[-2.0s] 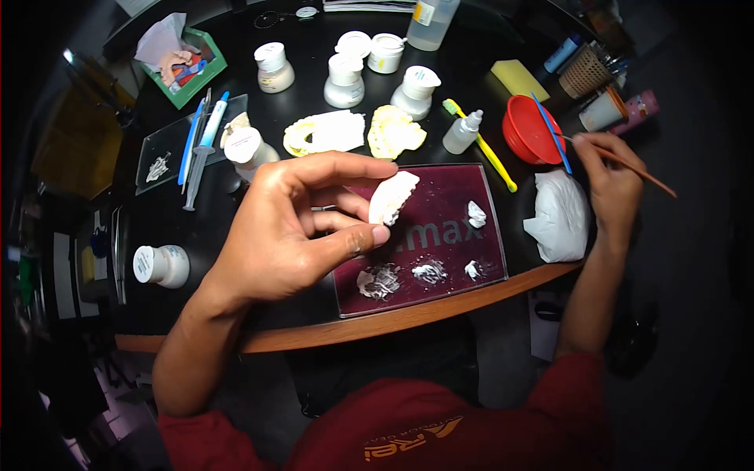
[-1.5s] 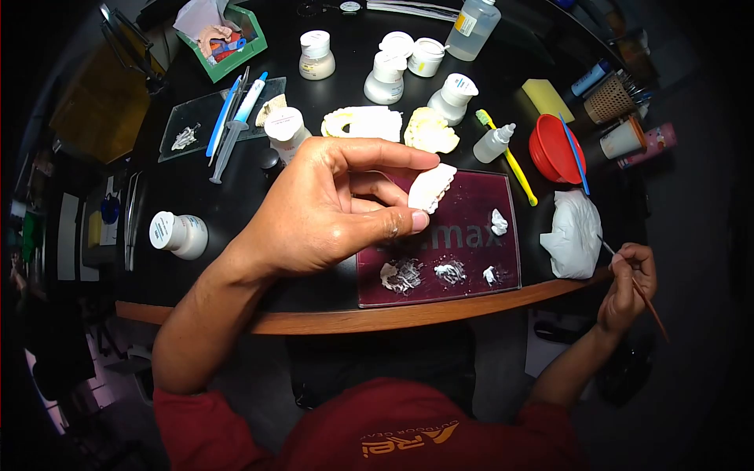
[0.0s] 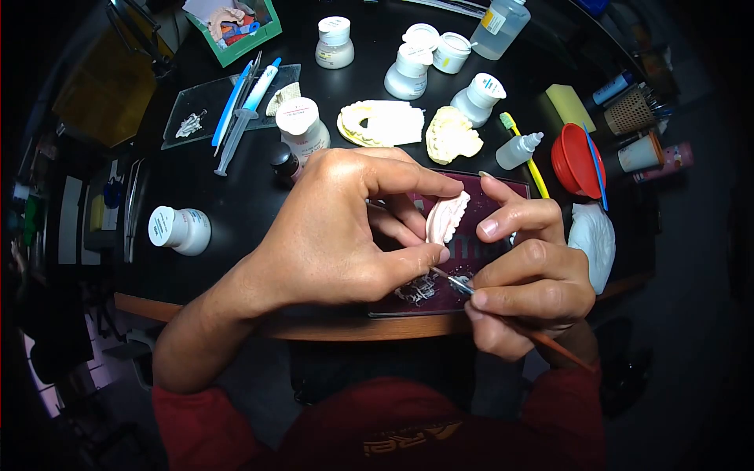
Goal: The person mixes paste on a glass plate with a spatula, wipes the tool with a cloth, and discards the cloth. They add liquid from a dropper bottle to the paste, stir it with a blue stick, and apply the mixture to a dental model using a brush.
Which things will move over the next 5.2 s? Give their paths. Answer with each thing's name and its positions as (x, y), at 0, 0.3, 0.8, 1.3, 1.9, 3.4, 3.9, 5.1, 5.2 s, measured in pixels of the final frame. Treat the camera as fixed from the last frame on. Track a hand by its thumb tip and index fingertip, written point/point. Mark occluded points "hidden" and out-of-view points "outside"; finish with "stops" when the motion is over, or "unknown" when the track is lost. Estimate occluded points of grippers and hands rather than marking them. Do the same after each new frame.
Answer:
wooden-handled fine brush: (516, 323) (546, 289) (539, 297) (536, 301) (537, 299) (542, 294) (537, 300) (534, 307) (551, 300)
right hand: (473, 307)/(482, 301) (503, 270)/(508, 266) (491, 270)/(498, 270) (486, 273)/(496, 274) (489, 271)/(497, 268) (496, 269)/(505, 264) (495, 272)/(497, 267) (489, 278)/(495, 276) (515, 278)/(525, 276)

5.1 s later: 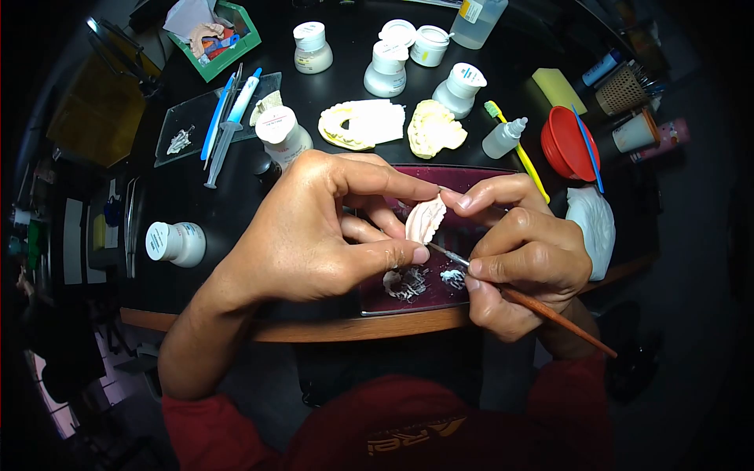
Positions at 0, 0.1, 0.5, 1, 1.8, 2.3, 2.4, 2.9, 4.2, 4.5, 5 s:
white dental model: (424, 219) (426, 214) (425, 199) (425, 198) (425, 197) (442, 200) stops
wooden-handled fine brush: (522, 299) (540, 291) (554, 331) (551, 336) (550, 333) (581, 287) (578, 272) (547, 285) (550, 283) (546, 287) (526, 297)
left hand: (404, 252)/(429, 198) (403, 249)/(428, 193) (413, 235)/(419, 165) unknown
right hand: (475, 271)/(478, 269) (501, 270)/(509, 268) (526, 308)/(533, 308) (520, 309)/(527, 309) (521, 310)/(529, 309) (541, 272)/(552, 257) (526, 250)/(536, 238) (495, 256)/(509, 247) (498, 257)/(511, 246) (489, 256)/(505, 247) (474, 258)/(486, 255)

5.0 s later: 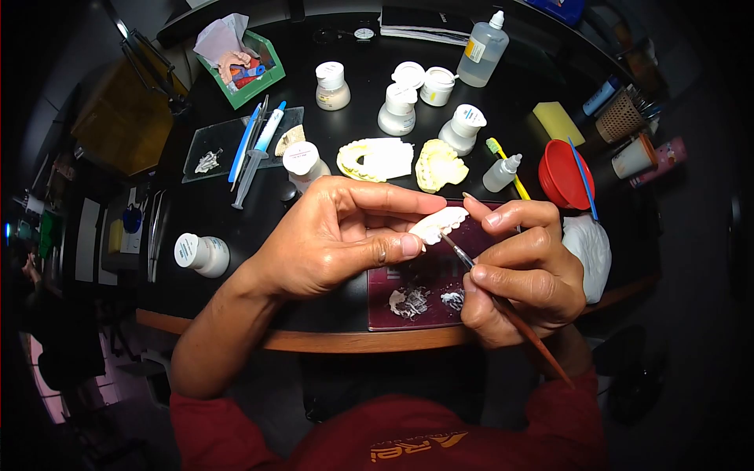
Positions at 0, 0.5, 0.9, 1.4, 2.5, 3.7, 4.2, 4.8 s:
wooden-handled fine brush: (508, 309) (509, 310) (500, 313) (496, 315) (499, 320) (504, 322) stops
right hand: (465, 277)/(473, 273) (473, 283)/(481, 275) (459, 283)/(466, 276) (455, 283)/(460, 276) (450, 296)/(462, 282) (457, 291)/(466, 283) stops

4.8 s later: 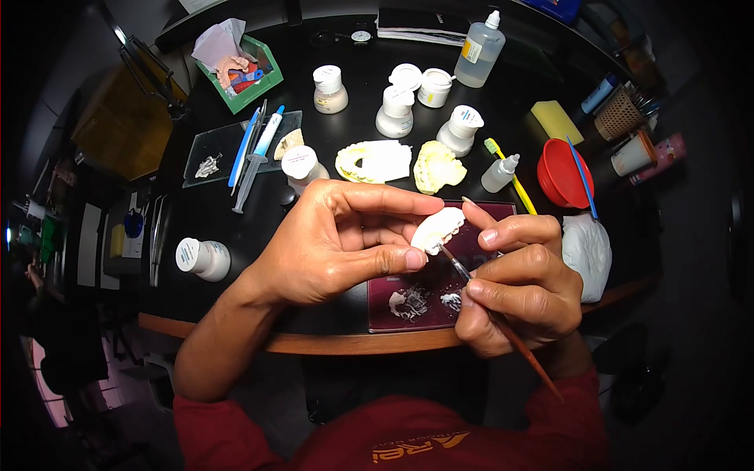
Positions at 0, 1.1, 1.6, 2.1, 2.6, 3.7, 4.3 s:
white dental model: (437, 230) (437, 231) (438, 231) (436, 230) (437, 231) (419, 196) (407, 194)
wooden-handled fine brush: (502, 323) (502, 323) (505, 323) (502, 323) (504, 321) (646, 255) (606, 287)
left hand: (420, 259)/(440, 205) (420, 259)/(440, 205) (420, 258)/(441, 206) (414, 257)/(433, 210) (413, 266)/(434, 205) (413, 241)/(413, 172) (415, 235)/(402, 163)
right hand: (454, 292)/(464, 286) (456, 290)/(465, 284) (462, 287)/(468, 284) (459, 290)/(467, 285) (458, 290)/(467, 285) (618, 237)/(621, 230) (572, 269)/(578, 253)

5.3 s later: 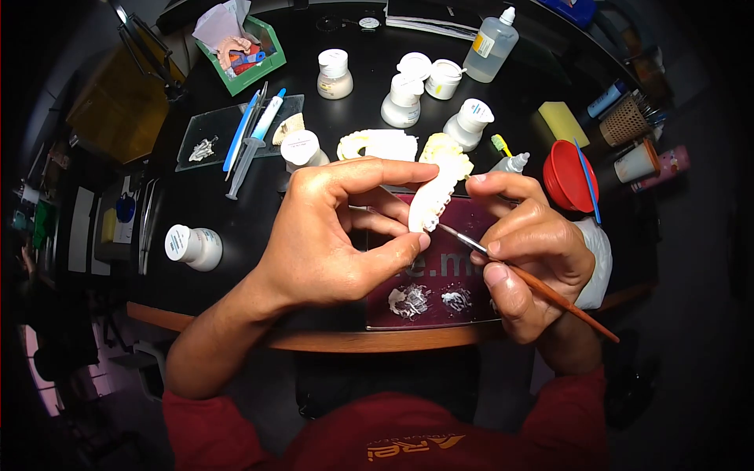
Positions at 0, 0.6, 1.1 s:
white dental model: (431, 200) (434, 218) (433, 224)
wooden-handled fine brush: (530, 280) (523, 294) (520, 300)
left hand: (417, 242)/(433, 172) (413, 254)/(442, 191) (413, 255)/(441, 197)
right hand: (492, 271)/(493, 255) (487, 269)/(491, 264) (483, 274)/(484, 271)

